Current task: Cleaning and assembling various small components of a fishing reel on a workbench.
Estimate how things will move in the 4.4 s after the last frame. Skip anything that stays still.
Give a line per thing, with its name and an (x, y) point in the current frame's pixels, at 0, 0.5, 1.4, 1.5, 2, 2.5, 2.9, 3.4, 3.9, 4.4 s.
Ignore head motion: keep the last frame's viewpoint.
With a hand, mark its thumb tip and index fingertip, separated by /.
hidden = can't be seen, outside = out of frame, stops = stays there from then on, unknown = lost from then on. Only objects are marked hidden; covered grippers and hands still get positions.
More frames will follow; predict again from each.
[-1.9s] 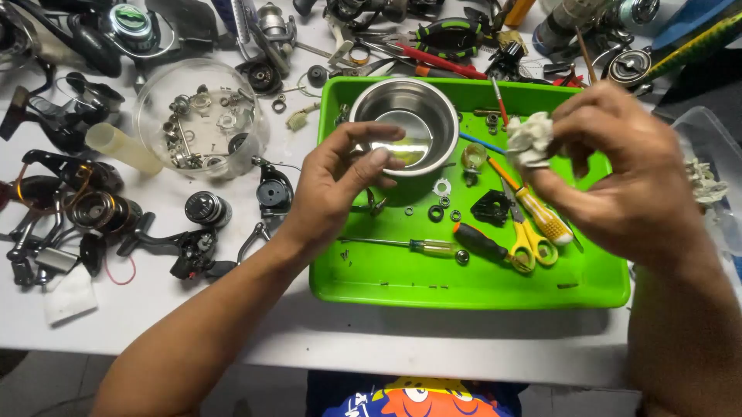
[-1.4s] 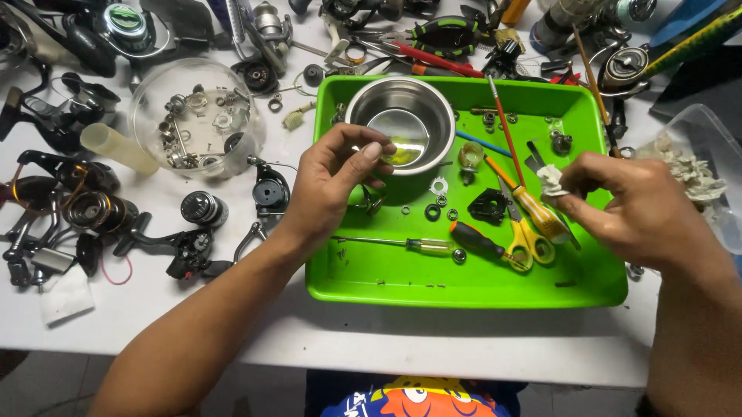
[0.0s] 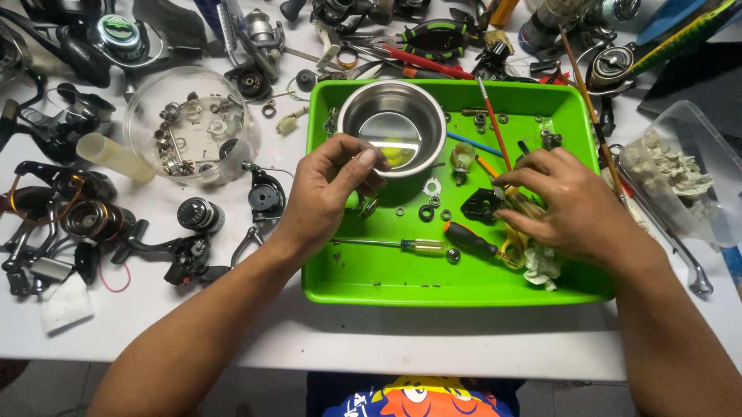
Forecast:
crumpled white tissue: (540, 265) (540, 265) (540, 265) (540, 265) (540, 265) (540, 265) (540, 265) (540, 265) (540, 265) (539, 239)
black reel side cover: (481, 205) (482, 205) (452, 249) (452, 249) (453, 251) (455, 252) (455, 251) (498, 190) (474, 206) (474, 206)
left hand: (372, 156)/(377, 162) (374, 159)/(379, 163) (444, 269)/(443, 227) (444, 270)/(442, 227) (442, 272)/(434, 239) (439, 274)/(433, 241) (441, 275)/(433, 240) (428, 230)/(424, 210) (425, 220)/(416, 208) (428, 229)/(421, 223)
right hand: (501, 221)/(501, 183) (491, 235)/(492, 181) (453, 276)/(461, 226) (452, 276)/(460, 227) (451, 279)/(467, 227) (449, 283)/(465, 229) (447, 281)/(464, 229) (501, 220)/(515, 170) (527, 241)/(537, 201) (555, 249)/(554, 238)

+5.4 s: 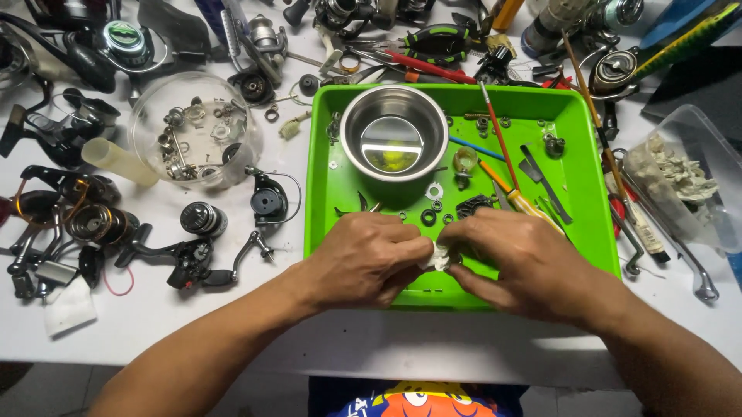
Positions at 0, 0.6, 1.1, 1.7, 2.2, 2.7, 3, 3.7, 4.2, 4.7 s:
crumpled white tissue: (437, 257) (493, 269) (539, 275) stops
left hand: (427, 262)/(424, 262) (431, 266)/(412, 220) (352, 141)/(352, 144) (302, 106)/(304, 110) (330, 123)/(321, 139) (294, 109)/(293, 98) (225, 95)/(215, 77) (40, 188)/(0, 174) (231, 215)/(222, 180) (188, 293)/(170, 227)
right hand: (450, 265)/(440, 247) (505, 263)/(518, 254) (509, 205)/(510, 177) (495, 191)/(497, 173) (473, 205)/(467, 186) (418, 209)/(408, 199) (392, 201)/(404, 197) (545, 156)/(551, 148) (525, 167)/(530, 161) (522, 180)/(524, 170)

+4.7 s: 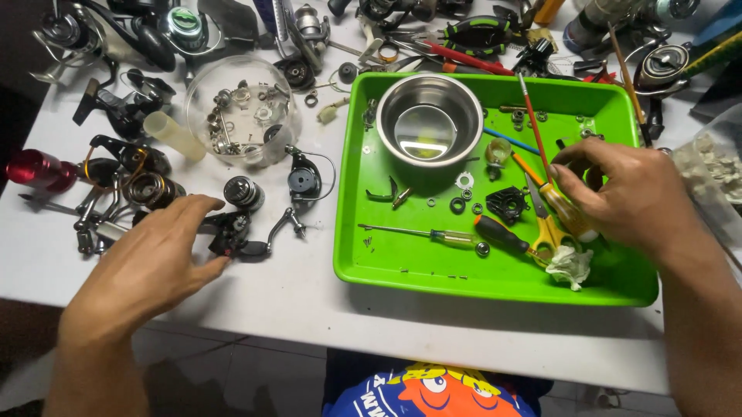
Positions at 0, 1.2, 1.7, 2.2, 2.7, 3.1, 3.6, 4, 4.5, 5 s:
crumpled white tissue: (569, 266) (569, 266) (569, 266) (569, 266) (569, 266) hidden hidden hidden (567, 262) (587, 242)
black reel body with foot: (226, 233) (520, 225) (533, 254) (524, 234) (521, 210) (512, 208) (503, 208) (496, 212) (491, 184) (488, 173)
left hand: (226, 262)/(214, 200) (451, 251)/(520, 210) (499, 273)/(523, 271) (486, 233)/(498, 153) (477, 212)/(488, 202) (472, 214)/(484, 195) (469, 204)/(485, 195) (477, 211)/(501, 200) (455, 196)/(461, 168) (456, 192)/(455, 164)
right hand: (555, 175)/(558, 165) (521, 202)/(525, 145) (509, 207)/(487, 167) (537, 175)/(547, 129) (560, 178)/(579, 120) (534, 182)/(561, 122) (517, 194)/(531, 156) (511, 204)/(535, 149) (565, 272)/(575, 248) (591, 254)/(565, 223)

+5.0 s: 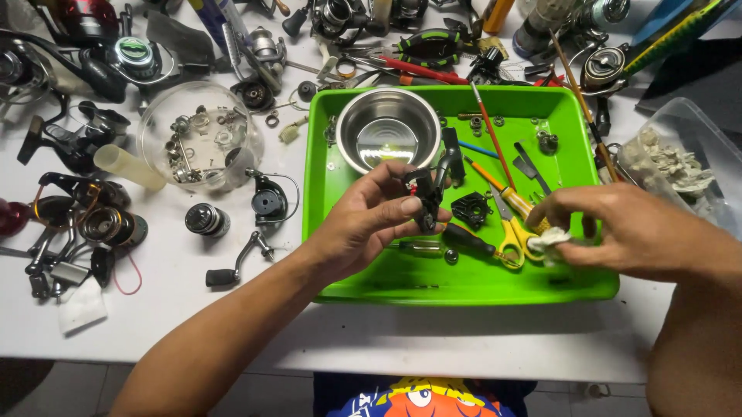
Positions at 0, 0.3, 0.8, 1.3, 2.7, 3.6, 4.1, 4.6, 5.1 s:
crumpled white tissue: (548, 244) (525, 203) (470, 209) (465, 213) (457, 190) (465, 187) (454, 182) (448, 193) (445, 198)
black reel body with foot: (428, 195) (431, 200) (434, 199) (432, 200) (428, 224) (428, 214) stops
left hand: (415, 207)/(413, 178) (422, 218)/(427, 184) (431, 227)/(427, 196) (433, 232)/(426, 202) (419, 206)/(436, 205) (412, 198)/(445, 193) (408, 194)/(441, 185) (406, 183)/(436, 183) (412, 190)/(439, 191)
right hand: (556, 254)/(529, 225) (533, 217)/(522, 179) (451, 221)/(452, 204) (446, 227)/(451, 200) (449, 201)/(453, 175) (451, 198)/(457, 177) (457, 187)/(458, 181) (463, 202)/(457, 195) (438, 232)/(452, 202)

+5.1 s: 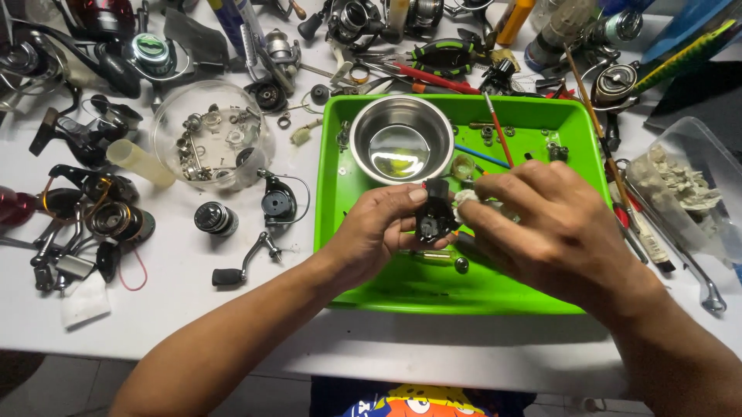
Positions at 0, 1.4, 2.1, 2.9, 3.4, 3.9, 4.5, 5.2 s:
crumpled white tissue: (468, 204) hidden (490, 197) (452, 228) (450, 238) (503, 245) (493, 249) (481, 223)
black reel body with foot: (435, 217) (431, 217) (441, 223) (439, 221) (436, 214) (434, 205) (431, 192) (440, 210)
left hand: (425, 195)/(450, 197) (437, 208)/(428, 203) (425, 202)/(449, 192) (429, 204)/(446, 190) (431, 204)/(447, 184) (423, 198)/(440, 178) (420, 188)/(424, 162) (434, 211)/(444, 183)
right hand: (451, 237)/(467, 208) (458, 234)/(453, 211) (507, 194)/(499, 178) (463, 235)/(461, 225) (469, 224)/(452, 219) (532, 226)/(492, 221) (467, 264)/(467, 252) (466, 244)/(468, 210)

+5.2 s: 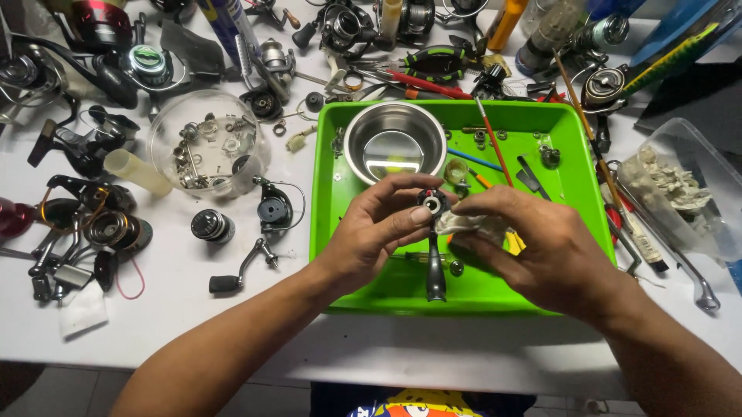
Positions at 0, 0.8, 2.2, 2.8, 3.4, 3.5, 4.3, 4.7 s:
crumpled white tissue: (473, 227) (486, 207) (435, 224) (434, 230) (449, 211) (447, 210) (471, 187) (477, 191)
black reel body with foot: (432, 214) (427, 215) (424, 208) (429, 211) (461, 190) (458, 188) (449, 182) (451, 190)
left hand: (426, 215)/(436, 187) (416, 205)/(441, 188) (411, 200)/(433, 180) (417, 204)/(438, 186) (412, 209)/(410, 201) (401, 198)/(404, 195) (408, 200)/(419, 204) (412, 207)/(423, 213)
right hand: (459, 248)/(460, 214) (481, 203)/(487, 188) (437, 239)/(435, 224) (428, 252)/(414, 227) (449, 236)/(435, 206) (453, 231)/(435, 206) (485, 195)/(477, 182) (485, 194)/(486, 186)

